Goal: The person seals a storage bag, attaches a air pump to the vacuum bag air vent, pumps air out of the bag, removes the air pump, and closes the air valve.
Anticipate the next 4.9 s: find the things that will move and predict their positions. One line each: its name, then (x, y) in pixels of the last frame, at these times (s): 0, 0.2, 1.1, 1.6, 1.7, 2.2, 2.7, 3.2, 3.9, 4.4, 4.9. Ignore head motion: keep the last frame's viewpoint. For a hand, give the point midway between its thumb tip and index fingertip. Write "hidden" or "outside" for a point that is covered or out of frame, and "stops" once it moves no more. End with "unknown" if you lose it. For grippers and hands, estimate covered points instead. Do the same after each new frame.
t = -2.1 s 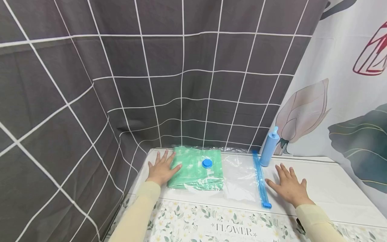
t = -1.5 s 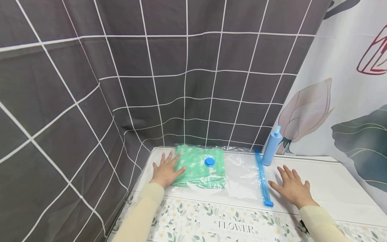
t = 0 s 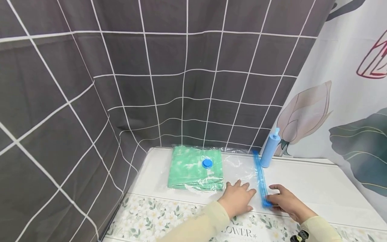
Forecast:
blue zipper slider clip: (267, 204) (265, 201) (264, 193) (264, 189) (263, 186) (258, 174) (256, 169) (256, 167) (251, 150) (251, 144) (252, 148)
left hand: (258, 202) (261, 204) (263, 203) (262, 202) (262, 202) (261, 204) (260, 202) (260, 202) (261, 208) (261, 210) (262, 211)
right hand: (272, 195) (270, 193) (270, 189) (269, 183) (268, 181) (262, 173) (258, 168) (258, 168) (258, 154) (255, 145) (252, 143)

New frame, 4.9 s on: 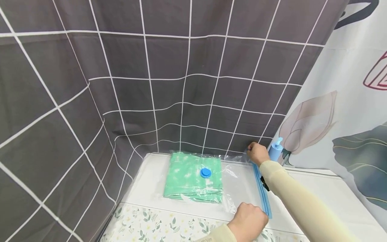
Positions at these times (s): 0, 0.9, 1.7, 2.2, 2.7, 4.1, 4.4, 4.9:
blue zipper slider clip: (253, 157) (256, 166) stops
left hand: (264, 226) (217, 188) (183, 176) (184, 173) stops
right hand: (253, 151) (240, 177) (211, 168) (207, 173) (208, 173) (206, 172) (206, 176) (207, 175)

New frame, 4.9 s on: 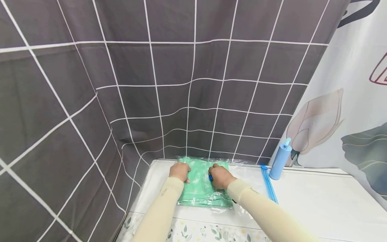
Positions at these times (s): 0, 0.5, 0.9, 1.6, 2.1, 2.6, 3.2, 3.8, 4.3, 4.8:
round blue valve cap: (212, 177) (211, 176) (211, 176) (247, 173) (289, 190) stops
light blue hand air pump: (281, 160) (281, 160) (281, 160) (281, 160) (281, 160) (281, 160) (278, 159) (259, 150) (218, 156) (215, 159)
left hand: (193, 177) (193, 176) (193, 176) (193, 176) (193, 176) (193, 175) (193, 175) (193, 175) (204, 173) (211, 177)
right hand: (215, 180) (214, 176) (213, 174) (248, 176) (294, 193) (293, 189) (286, 158) (261, 152) (222, 154) (217, 159)

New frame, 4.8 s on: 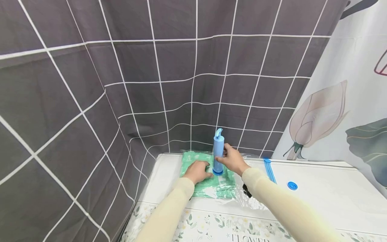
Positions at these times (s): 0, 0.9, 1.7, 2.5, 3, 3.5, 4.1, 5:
left hand: (214, 171) (222, 159) (225, 155) (225, 153) (225, 155) (224, 153) (226, 154) (203, 175)
right hand: (221, 153) (223, 145) (221, 143) (222, 143) stops

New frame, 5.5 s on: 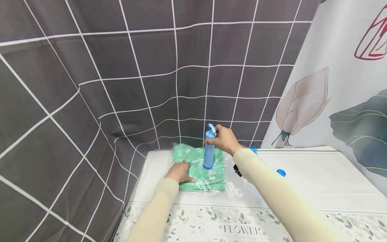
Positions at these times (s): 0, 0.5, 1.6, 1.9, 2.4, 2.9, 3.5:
left hand: (194, 172) (207, 156) (218, 148) stops
right hand: (212, 140) (213, 140) (210, 131) (212, 119) (211, 102) (209, 131) (216, 94)

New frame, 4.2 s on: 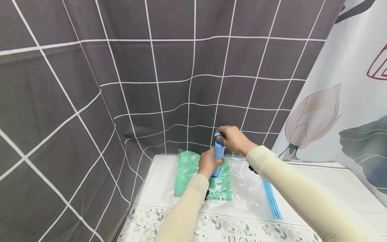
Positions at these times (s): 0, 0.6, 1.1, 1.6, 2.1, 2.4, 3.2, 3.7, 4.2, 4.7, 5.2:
right hand: (219, 134) (224, 113) (219, 138) (227, 103) (218, 137) (219, 136) (221, 129) (220, 131) (221, 112) (218, 138) (225, 101)

